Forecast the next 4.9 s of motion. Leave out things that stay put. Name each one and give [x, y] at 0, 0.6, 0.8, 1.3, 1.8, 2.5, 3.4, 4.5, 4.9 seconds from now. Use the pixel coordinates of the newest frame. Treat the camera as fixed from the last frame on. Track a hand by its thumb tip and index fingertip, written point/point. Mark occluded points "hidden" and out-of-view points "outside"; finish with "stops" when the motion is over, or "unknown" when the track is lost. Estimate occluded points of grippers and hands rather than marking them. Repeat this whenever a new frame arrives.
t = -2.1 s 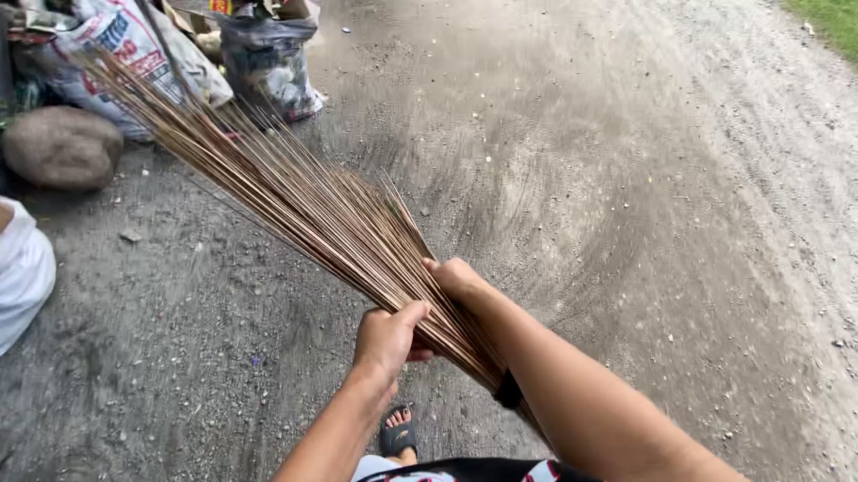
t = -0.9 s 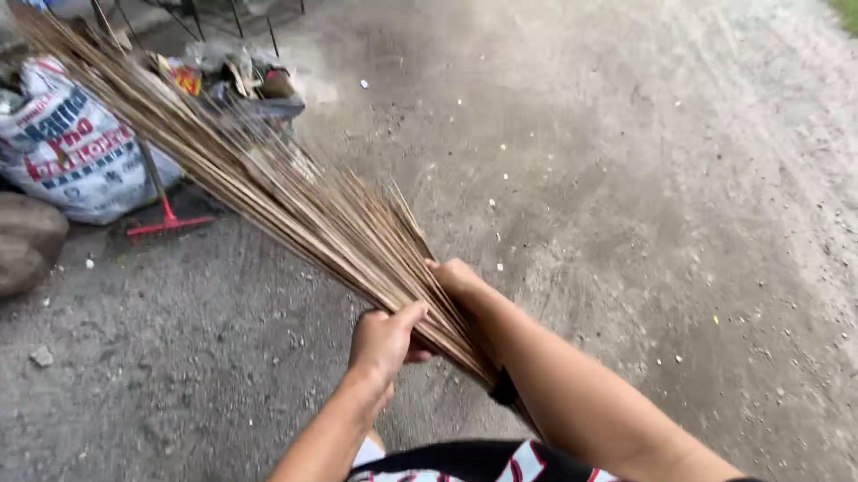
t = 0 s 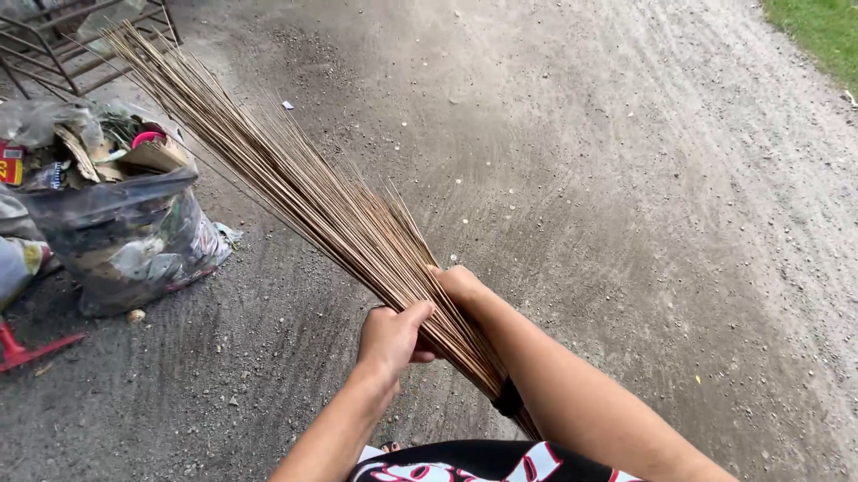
brown stick broom with black band: [342, 228] [334, 136] [349, 101] [353, 65] outside outside outside [388, 19] outside
left hand: [429, 303]/[437, 312] [416, 176]/[423, 187] [425, 127]/[432, 139] [419, 78]/[425, 89] [371, 6]/[379, 21] outside/[327, 2] outside outside outside
right hand: [427, 264]/[440, 288] [409, 180]/[419, 205] [414, 145]/[423, 167] [408, 107]/[416, 129] [368, 18]/[371, 47] [331, 18]/[345, 36] outside [392, 14]/[385, 11] outside

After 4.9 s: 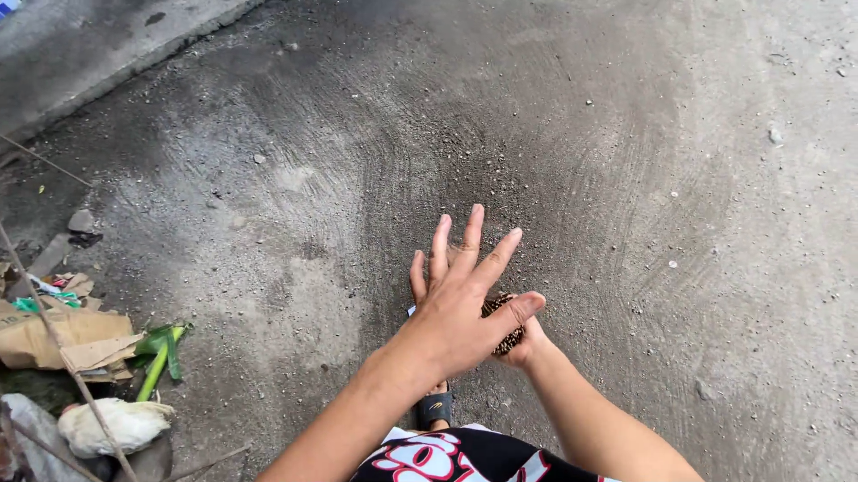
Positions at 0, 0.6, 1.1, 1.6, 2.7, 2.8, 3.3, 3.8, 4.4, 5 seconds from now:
brown stick broom with black band: [504, 331] [580, 293] [452, 210] [707, 218] [703, 118] [652, 100] [630, 37] [662, 33] [692, 28] outside
left hand: [541, 307]/[520, 237] [535, 251]/[513, 192] [625, 192]/[596, 137] [779, 139]/[739, 88] outside outside outside outside outside outside
right hand: [507, 287]/[476, 293] [583, 275]/[567, 281] [555, 215]/[528, 224] [712, 198]/[696, 206] [713, 106]/[696, 107] [662, 94]/[643, 98] [626, 25]/[604, 28] outside/[585, 7] [714, 25]/[700, 22] outside

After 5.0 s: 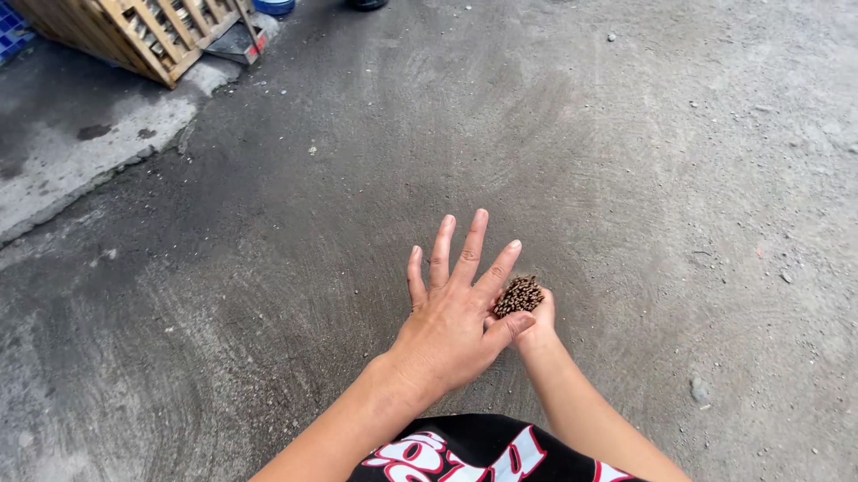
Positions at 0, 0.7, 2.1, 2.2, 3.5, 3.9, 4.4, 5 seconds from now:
brown stick broom with black band: [519, 296] [523, 233] [420, 114] [347, 112] [526, 94] [580, 10] outside outside
left hand: [529, 321]/[514, 246] [533, 201]/[527, 138] [400, 57]/[387, 39] [408, 32]/outside outside outside outside outside
right hand: [541, 283]/[518, 282] [533, 217]/[495, 209] [432, 92]/[411, 93] [426, 79]/[408, 79] [534, 75]/[518, 76] [539, 2]/[526, 9] outside outside

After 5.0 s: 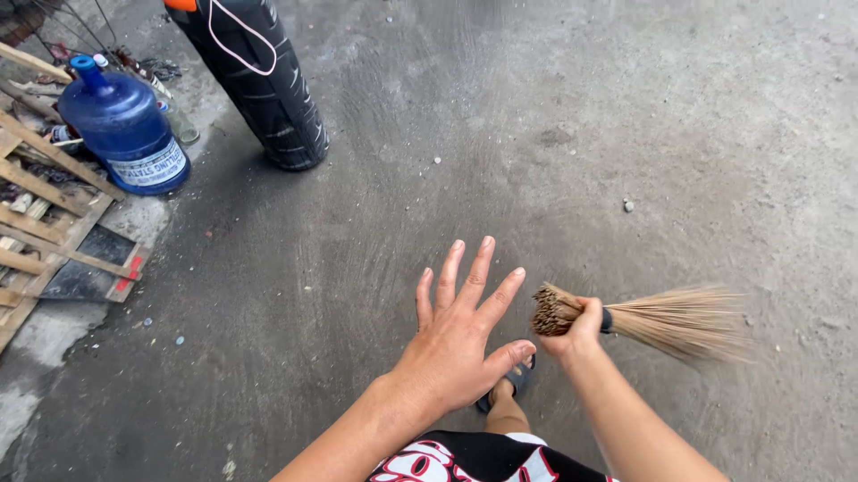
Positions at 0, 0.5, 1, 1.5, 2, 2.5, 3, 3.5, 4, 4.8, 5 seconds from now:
brown stick broom with black band: [641, 321] [475, 259] [763, 224] [529, 131] [532, 106] [596, 83] [495, 71] [696, 41] [640, 28] outside outside
left hand: [530, 350]/[517, 271] [648, 220]/[631, 163] [674, 167]/[646, 133] [661, 79]/[649, 31] [570, 4]/outside outside outside outside outside outside outside
right hand: [579, 297]/[555, 291] [576, 252]/[560, 248] [699, 201]/[678, 198] [586, 112]/[556, 113] [532, 100]/[513, 102] [603, 85]/[584, 83] [591, 64]/[579, 64] [666, 37]/[653, 39] [650, 16]/[639, 5] outside outside

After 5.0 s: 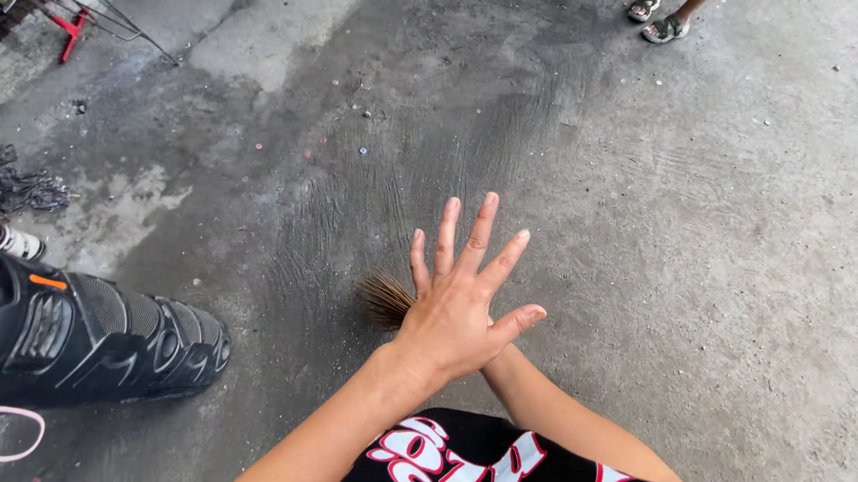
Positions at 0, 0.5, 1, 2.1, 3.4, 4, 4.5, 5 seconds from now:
brown stick broom with black band: [394, 304] [621, 292] [436, 211] hidden hidden hidden hidden hidden
left hand: [542, 317]/[524, 235] [548, 254]/[532, 179] [631, 136]/[617, 70] [677, 34]/outside [620, 2]/outside [650, 7]/outside [634, 2]/outside [637, 3]/outside
right hand: [467, 286]/[458, 279] [579, 273]/[562, 268] [573, 214]/[559, 208] [622, 109]/[608, 110] [527, 100]/[520, 84] [547, 54]/[533, 41] [548, 31]/[527, 25] [577, 57]/[553, 54]

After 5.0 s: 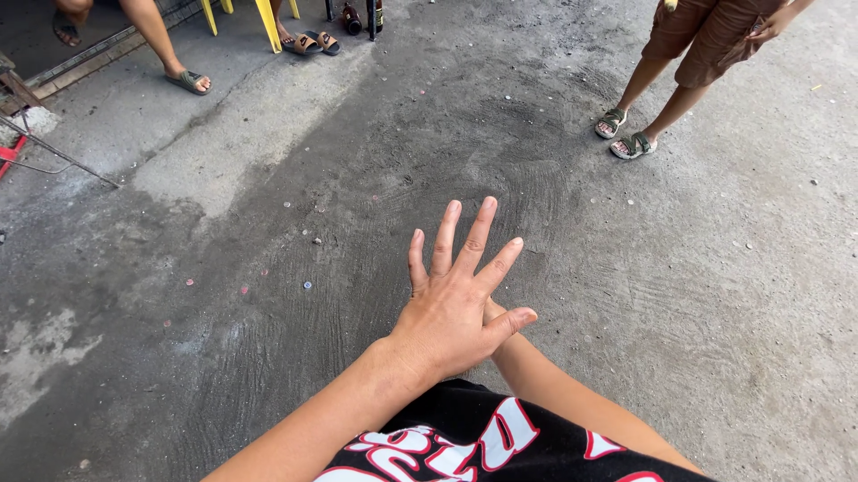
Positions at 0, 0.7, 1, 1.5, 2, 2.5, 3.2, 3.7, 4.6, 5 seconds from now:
brown stick broom with black band: hidden hidden [481, 279] [491, 313] [489, 306] [481, 333] [398, 317] [604, 389] [450, 272] [612, 311]
left hand: [534, 320]/[515, 245] [537, 324]/[520, 251] [539, 327]/[523, 253] [544, 326]/[519, 259] [532, 333]/[510, 269] [521, 352]/[496, 285] [534, 372]/[509, 306] [596, 378]/[575, 310] [586, 260]/[574, 207] [565, 191]/[553, 146]
right hand: [499, 282]/[475, 266] [526, 289]/[494, 279] [534, 292]/[498, 283] [498, 257]/[457, 255] [499, 264]/[452, 265] [479, 308]/[449, 306] [511, 341]/[485, 336] [619, 382]/[605, 370] [551, 281]/[526, 270] [622, 303]/[604, 296]

